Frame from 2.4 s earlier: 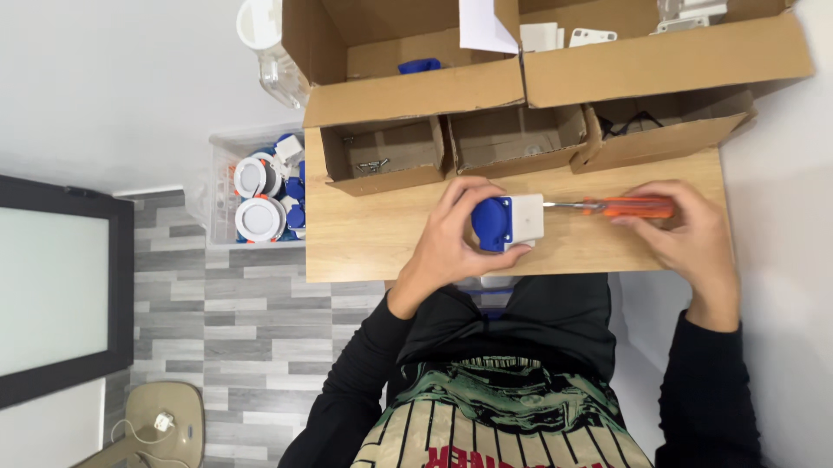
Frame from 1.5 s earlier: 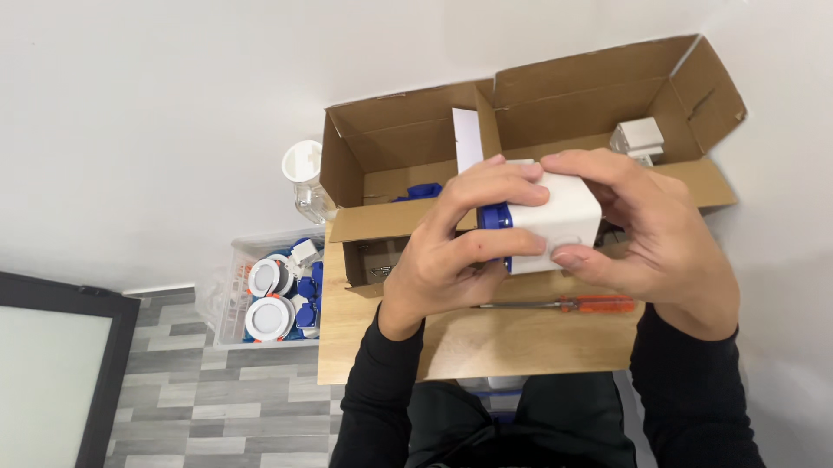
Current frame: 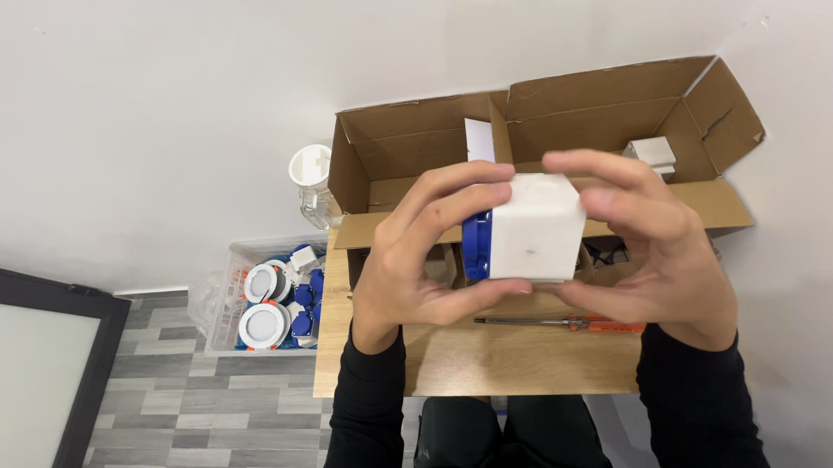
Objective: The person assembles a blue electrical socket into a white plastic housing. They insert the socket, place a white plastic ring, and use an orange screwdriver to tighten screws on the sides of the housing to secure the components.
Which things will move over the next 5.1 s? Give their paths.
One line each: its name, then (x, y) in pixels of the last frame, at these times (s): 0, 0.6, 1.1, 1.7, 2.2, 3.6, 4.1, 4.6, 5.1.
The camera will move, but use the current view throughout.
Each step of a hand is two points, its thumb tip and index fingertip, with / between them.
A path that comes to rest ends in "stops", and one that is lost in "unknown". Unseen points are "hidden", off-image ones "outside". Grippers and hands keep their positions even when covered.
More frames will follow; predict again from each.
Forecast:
assembled blue socket in white housing: (523, 229) (529, 232) (535, 245) (548, 236) (534, 241) (547, 235) (535, 240) (527, 239) (538, 238)
left hand: (528, 285)/(502, 191) (489, 229)/(518, 240) (536, 317)/(511, 205) (530, 285)/(515, 208) (535, 305)/(514, 201) (514, 254)/(519, 218) (537, 310)/(514, 208) (531, 315)/(509, 183) (531, 282)/(521, 217)
right hand: (547, 288)/(574, 199) (558, 280)/(586, 190) (546, 286)/(588, 256) (562, 273)/(594, 190) (563, 323)/(594, 196) (573, 284)/(581, 182) (555, 318)/(588, 196) (542, 283)/(567, 228) (576, 299)/(575, 167)

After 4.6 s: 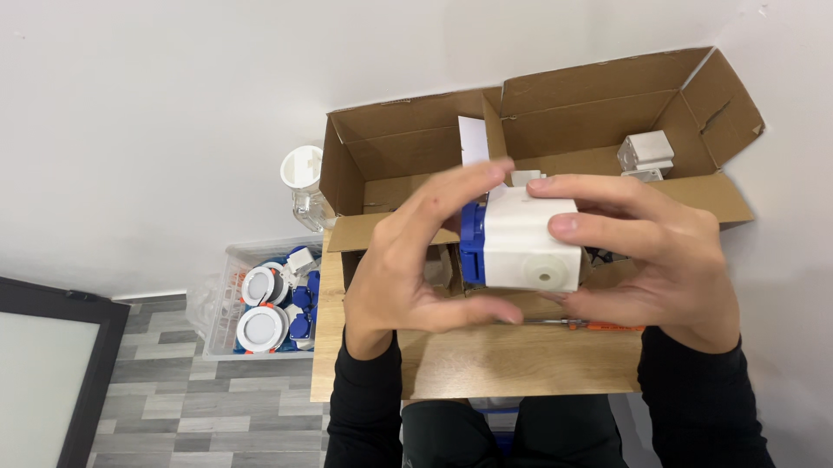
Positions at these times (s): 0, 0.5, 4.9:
left hand: (525, 318)/(500, 183) (525, 284)/(512, 217) (416, 187)/(396, 178)
right hand: (537, 284)/(562, 228) (571, 301)/(568, 164) (781, 267)/(765, 188)

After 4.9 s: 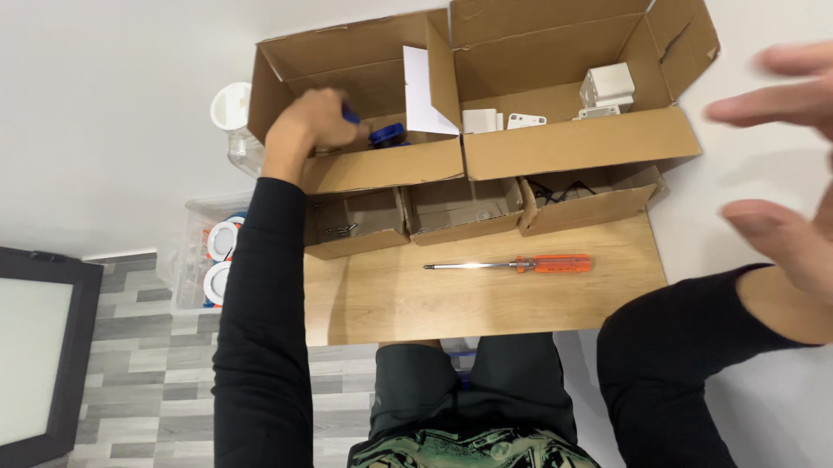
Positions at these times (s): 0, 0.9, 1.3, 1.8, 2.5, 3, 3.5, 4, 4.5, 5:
blue socket insert: (349, 117) (440, 295) (456, 288) (461, 299) (458, 309) stops
black square gasket: hidden hidden hidden hidden (547, 194) (558, 166) (559, 157) (561, 236) (468, 318) (459, 297)
left hand: (366, 130)/(347, 121) (462, 329)/(435, 298) (455, 325)/(447, 310) (467, 341)/(463, 334) (479, 366)/(464, 356) outside outside (564, 435)/(558, 424) (447, 333)/(455, 337) (441, 303)/(444, 312)
right hand: (716, 205)/(711, 116) (541, 192)/(541, 175) (557, 195)/(563, 190) (555, 184)/(570, 163) (570, 192)/(566, 186) (571, 161)/(585, 162) (575, 158)/(582, 158) (567, 246)/(591, 227) (488, 325)/(496, 307) (477, 315)/(470, 308)

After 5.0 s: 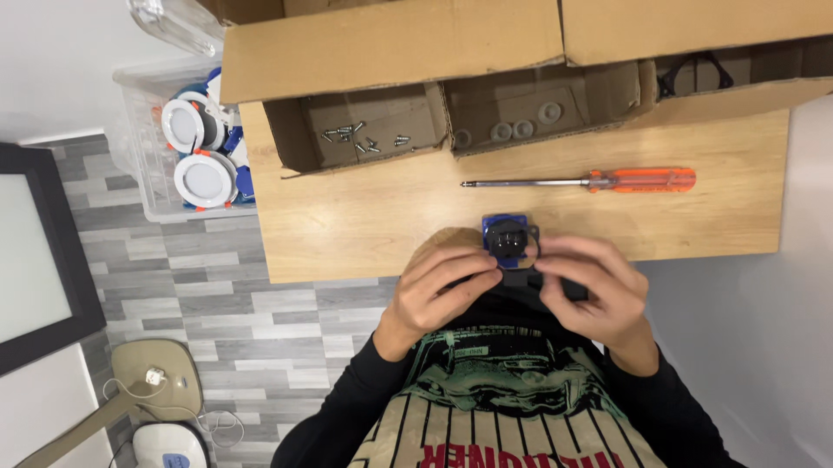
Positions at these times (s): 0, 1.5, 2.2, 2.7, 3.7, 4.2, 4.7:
black square gasket: (518, 250) (505, 238) (506, 239) (505, 250) (506, 257) (507, 259) (502, 254)
left hand: (499, 268)/(503, 277) (491, 248)/(501, 255) (493, 249)/(495, 249) (491, 262)/(493, 265) (508, 286)/(497, 227) (506, 278)/(499, 224) (503, 273)/(497, 225)
right hand: (534, 263)/(529, 260) (526, 244)/(522, 247) (521, 247)/(521, 246) (529, 254)/(522, 257) (542, 254)/(537, 251) (529, 232)/(521, 230) (525, 233)/(518, 225)

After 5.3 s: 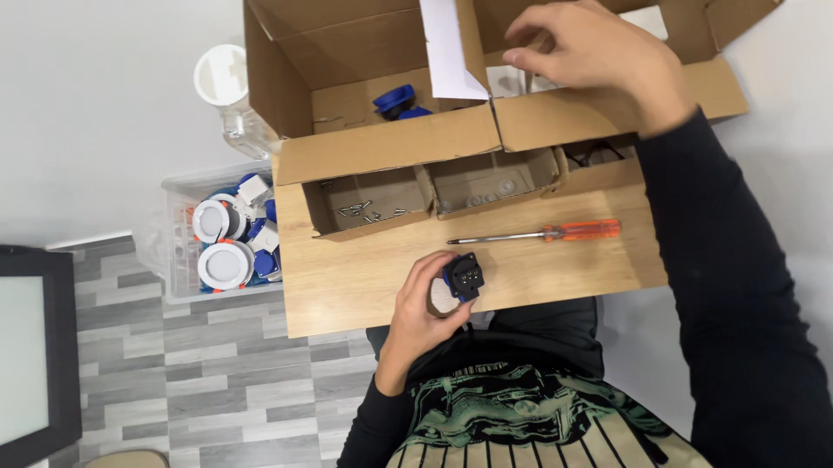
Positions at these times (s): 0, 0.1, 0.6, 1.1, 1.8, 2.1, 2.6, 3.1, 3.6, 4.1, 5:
blue socket insert: (463, 276) (460, 276) (460, 273) (455, 273) (421, 276) (439, 280) (478, 261) (478, 264) (478, 260) (491, 269) (477, 267)
black square gasket: (466, 276) (463, 276) (464, 273) (457, 274) (418, 279) (447, 282) hidden hidden hidden hidden hidden
white plastic housing: (508, 81) (508, 81) (509, 76) (558, 117) (485, 274) (478, 272) (495, 272) (480, 263) (474, 258) (492, 276) hidden
left hand: (473, 299)/(452, 255) (473, 299)/(451, 254) (472, 295)/(452, 254) (466, 303)/(435, 260) (422, 301)/(408, 254) (460, 306)/(421, 266) (489, 292)/(475, 261) (488, 296)/(479, 261) (490, 282)/(492, 260) (484, 246)/(486, 231) (454, 240)/(470, 242)
right hand: (508, 56)/(510, 41) (492, 65)/(497, 43) (499, 71)/(513, 75) (566, 158)/(584, 147) (479, 295)/(496, 278) (475, 286)/(494, 255) (481, 292)/(496, 252) (481, 291)/(496, 248) (480, 290)/(493, 249) (480, 289)/(494, 250) (504, 200)/(497, 199)

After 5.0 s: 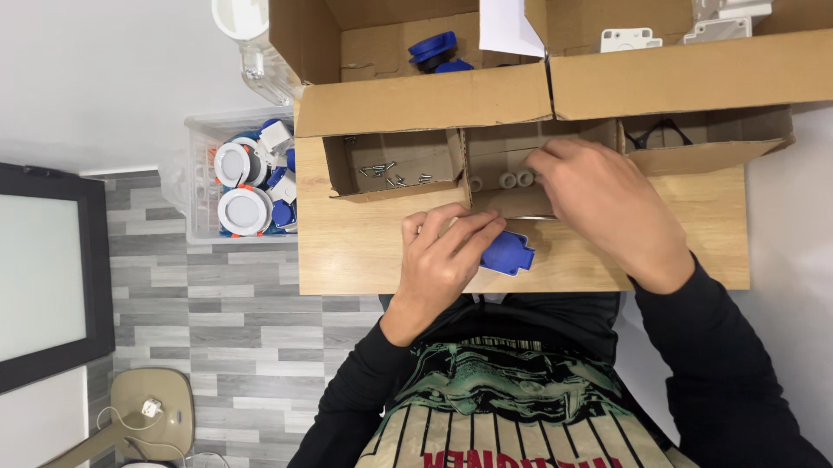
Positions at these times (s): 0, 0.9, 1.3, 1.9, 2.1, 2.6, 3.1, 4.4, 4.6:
blue socket insert: (505, 252) (505, 252) (505, 252) (506, 250) (502, 251) (498, 260) (503, 276) (506, 272) (508, 271)
white plastic ring: hidden (537, 164) (592, 213) (549, 251) (542, 255) (532, 257) (531, 263) hidden hidden
left hand: (485, 219)/(502, 222) (488, 204)/(500, 206) (492, 206)/(495, 204) (523, 272)/(522, 238) (519, 271)/(515, 238) (519, 280)/(509, 246) (526, 290)/(521, 268) (530, 290)/(517, 266) (530, 293)/(516, 264)
right hand: (545, 178)/(538, 176) (541, 179)/(529, 164) (598, 226)/(591, 212) (551, 263)/(549, 253) (544, 265)/(541, 254) (533, 267)/(531, 257) (524, 276)/(528, 261) (593, 240)/(615, 202) (605, 235)/(612, 212)

